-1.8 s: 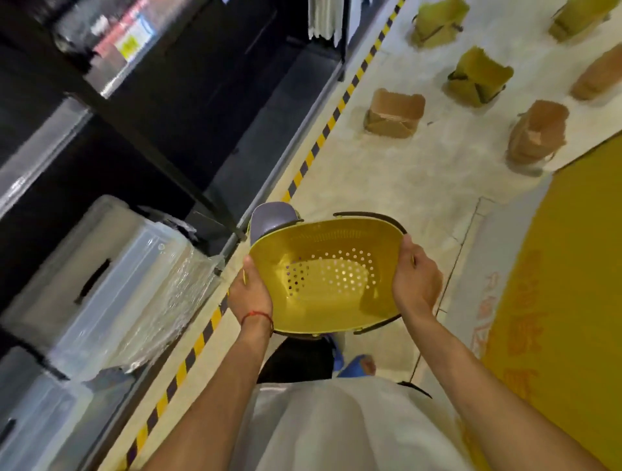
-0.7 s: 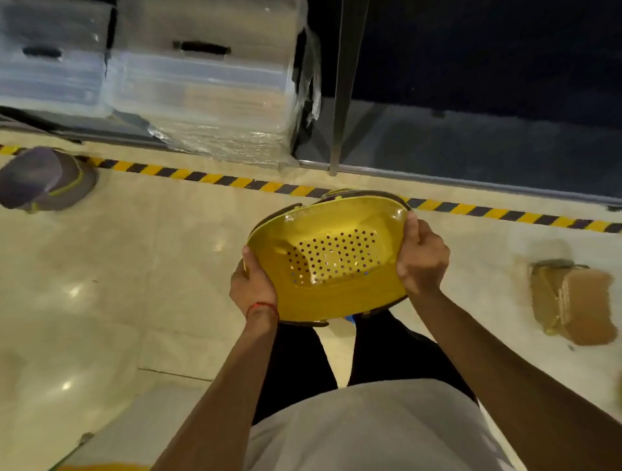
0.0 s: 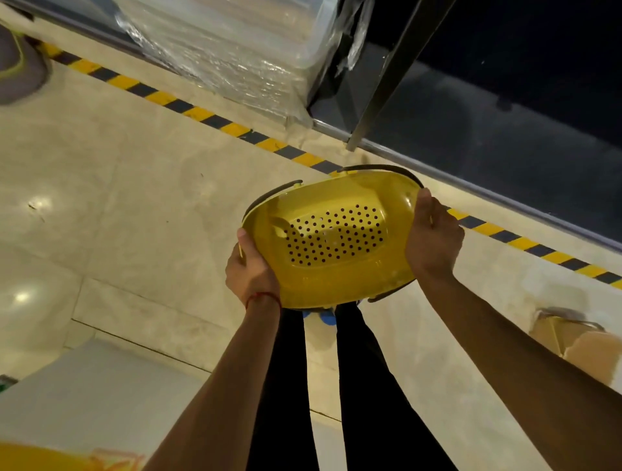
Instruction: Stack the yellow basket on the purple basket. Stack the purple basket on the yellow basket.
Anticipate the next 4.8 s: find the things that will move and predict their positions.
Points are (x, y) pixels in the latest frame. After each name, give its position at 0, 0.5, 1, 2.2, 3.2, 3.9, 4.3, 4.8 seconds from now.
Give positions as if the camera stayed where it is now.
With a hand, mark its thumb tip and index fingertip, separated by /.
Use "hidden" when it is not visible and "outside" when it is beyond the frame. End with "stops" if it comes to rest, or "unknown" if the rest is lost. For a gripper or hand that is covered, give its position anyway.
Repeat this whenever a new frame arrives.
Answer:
left hand: (233, 231)/(245, 236) (250, 221)/(258, 223) (252, 225)/(258, 228) outside outside outside outside outside
right hand: (430, 192)/(415, 203) (411, 191)/(403, 191) (407, 198)/(411, 190) outside/(207, 401) unknown

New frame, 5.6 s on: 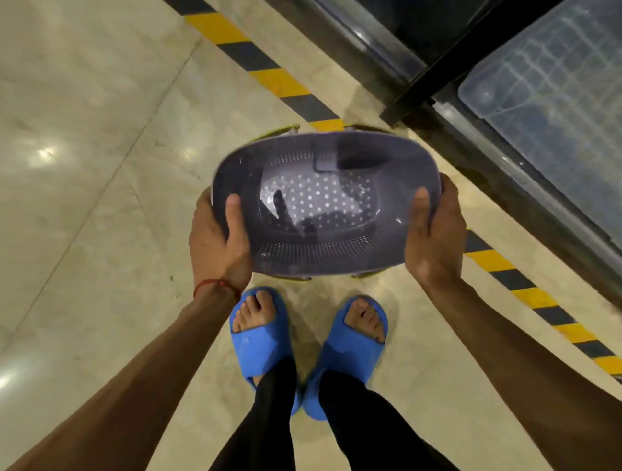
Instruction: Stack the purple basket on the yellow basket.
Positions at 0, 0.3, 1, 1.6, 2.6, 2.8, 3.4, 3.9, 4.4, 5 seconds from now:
purple oval basket: (326, 204) (327, 204) (376, 452) hidden hidden hidden hidden hidden hidden outside
left hand: (229, 199)/(217, 188) (211, 201)/(225, 204) outside/(30, 409) unknown
right hand: (423, 188)/(429, 176) (438, 187)/(419, 182) outside unknown

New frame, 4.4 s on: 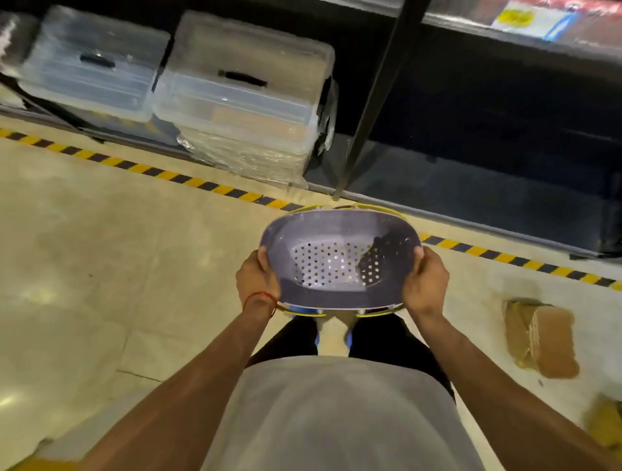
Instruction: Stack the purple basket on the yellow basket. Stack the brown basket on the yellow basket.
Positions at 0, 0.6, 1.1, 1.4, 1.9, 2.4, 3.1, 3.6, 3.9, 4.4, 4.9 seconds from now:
purple oval basket: (339, 259) (348, 247) (340, 241) (339, 243) (338, 243) (343, 240) stops
left hand: (259, 245)/(268, 261) (282, 263)/(289, 269) (282, 252)/(287, 255) (283, 255)/(289, 258) (292, 257)/(283, 265) (335, 255)/(323, 249) (448, 295)/(443, 272) outside outside outside outside
right hand: (423, 246)/(409, 256) (401, 216)/(395, 219) (386, 216)/(383, 218) (384, 220)/(377, 224) (384, 222)/(387, 223) (406, 232)/(406, 226) (541, 341)/(547, 328) outside outside outside outside

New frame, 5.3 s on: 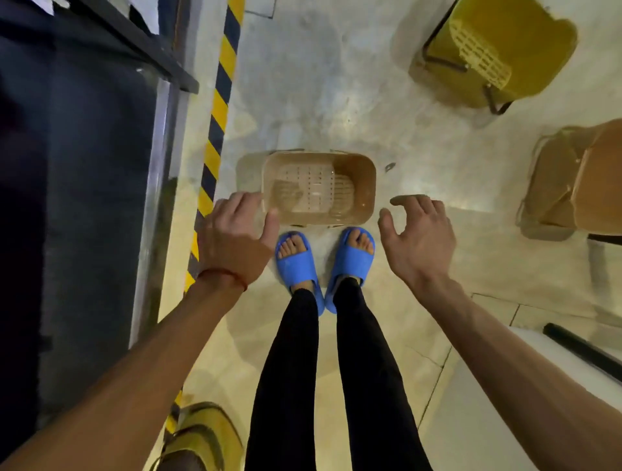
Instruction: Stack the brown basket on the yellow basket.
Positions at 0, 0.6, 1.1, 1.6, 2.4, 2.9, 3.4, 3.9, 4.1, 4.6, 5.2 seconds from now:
brown rectangular slotted basket: (319, 188) (320, 188) (319, 185) (298, 211) outside outside outside outside outside outside outside
left hand: (271, 213)/(261, 199) (272, 174)/(270, 176) (254, 171)/(267, 181) (160, 215)/(192, 225) outside outside outside outside outside outside outside
right hand: (389, 211)/(395, 204) (375, 176)/(362, 183) (379, 166)/(363, 189) (417, 148)/(408, 208) unknown

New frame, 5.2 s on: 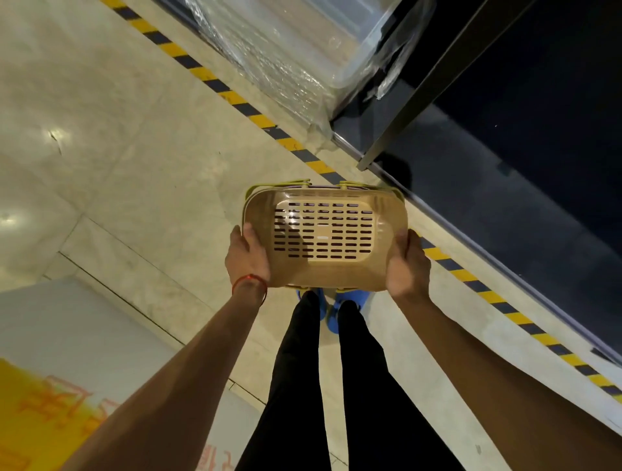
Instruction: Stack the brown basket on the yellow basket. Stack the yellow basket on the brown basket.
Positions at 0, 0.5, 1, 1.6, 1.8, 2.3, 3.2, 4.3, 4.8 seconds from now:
left hand: (244, 224)/(239, 226) (285, 296)/(270, 276) (312, 456)/(320, 381) outside outside outside outside outside outside
right hand: (402, 228)/(400, 229) (430, 304)/(437, 287) outside outside outside outside outside outside outside

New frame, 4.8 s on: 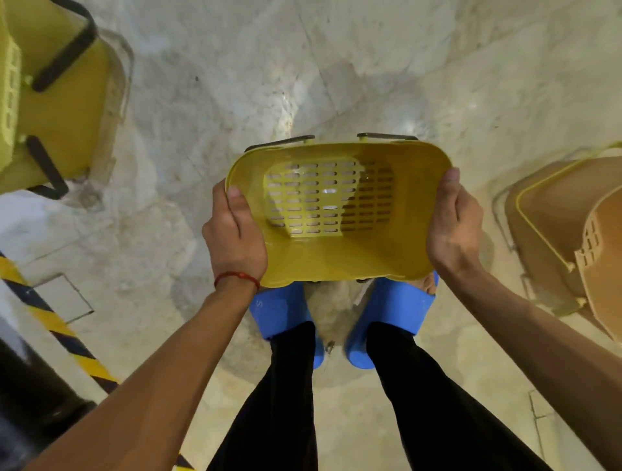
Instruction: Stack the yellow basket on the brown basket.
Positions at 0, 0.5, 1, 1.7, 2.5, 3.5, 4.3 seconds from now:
yellow rectangular slotted basket: (339, 211) (314, 290) hidden hidden hidden outside outside
left hand: (225, 190)/(235, 193) outside/(6, 412) unknown
right hand: (453, 171)/(446, 211) outside unknown

